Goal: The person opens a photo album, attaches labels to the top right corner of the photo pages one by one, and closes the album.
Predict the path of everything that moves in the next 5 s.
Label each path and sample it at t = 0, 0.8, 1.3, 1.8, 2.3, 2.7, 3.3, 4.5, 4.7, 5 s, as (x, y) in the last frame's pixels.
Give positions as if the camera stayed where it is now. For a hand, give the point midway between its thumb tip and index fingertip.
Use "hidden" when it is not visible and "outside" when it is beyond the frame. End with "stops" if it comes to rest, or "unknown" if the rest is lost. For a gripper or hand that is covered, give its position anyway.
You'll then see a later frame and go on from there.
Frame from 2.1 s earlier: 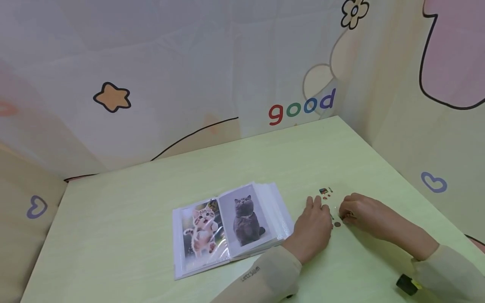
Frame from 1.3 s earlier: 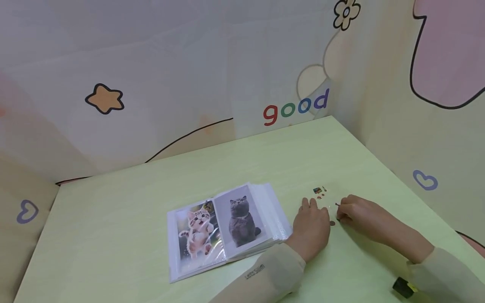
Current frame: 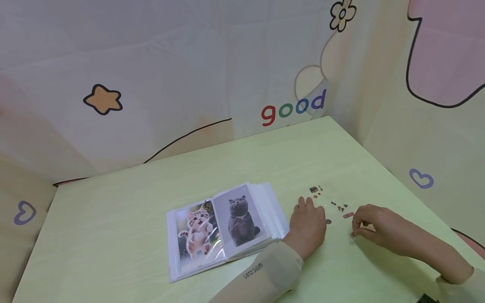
small red and white sticker: (353, 233) (340, 216) (341, 217) (341, 215) (327, 208) (310, 200) (285, 195) (253, 190) (250, 191) (247, 191)
left hand: (316, 217) (317, 218) (318, 215) (310, 213) (274, 202) (251, 202) (230, 202) (235, 211) (238, 212) (239, 213)
right hand: (349, 228) (334, 208) (334, 207) (332, 205) (320, 199) (305, 194) (281, 190) (251, 184) (247, 184) (244, 185)

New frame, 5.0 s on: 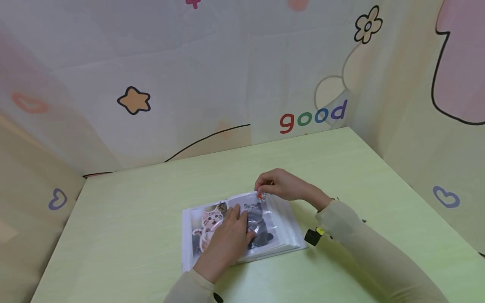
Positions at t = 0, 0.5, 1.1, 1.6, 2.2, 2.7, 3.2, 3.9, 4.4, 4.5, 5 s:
right hand: (259, 189) (256, 190) (255, 191) (255, 192) (254, 192) (259, 187) (260, 204) (260, 207) (259, 208) (259, 206) (260, 200)

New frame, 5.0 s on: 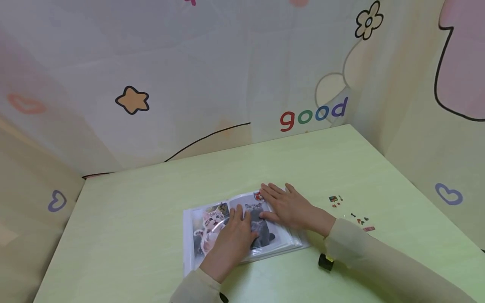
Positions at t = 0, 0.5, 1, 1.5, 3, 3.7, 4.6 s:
right hand: (262, 200) (260, 205) (260, 201) (259, 202) (259, 199) (258, 205) (258, 210)

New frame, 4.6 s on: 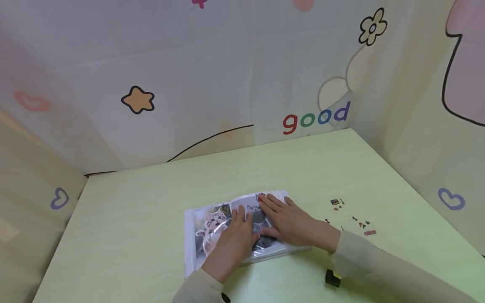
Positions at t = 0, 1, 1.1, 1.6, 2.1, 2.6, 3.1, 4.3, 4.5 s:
left hand: (256, 219) (257, 220) (257, 220) (257, 219) (222, 208) (203, 213) (205, 214) (205, 192) (210, 186)
right hand: (261, 211) (263, 208) (263, 209) (263, 202) (271, 199) (274, 201) stops

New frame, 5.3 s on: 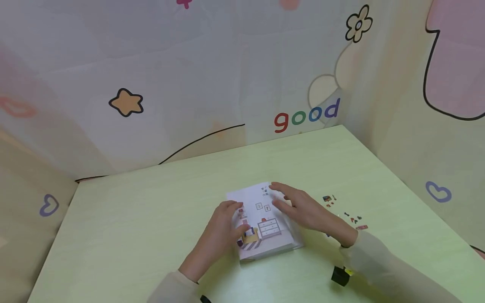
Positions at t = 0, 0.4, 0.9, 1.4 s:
left hand: (248, 211) (258, 221) (262, 224) unknown
right hand: (272, 192) (270, 209) (272, 212) unknown

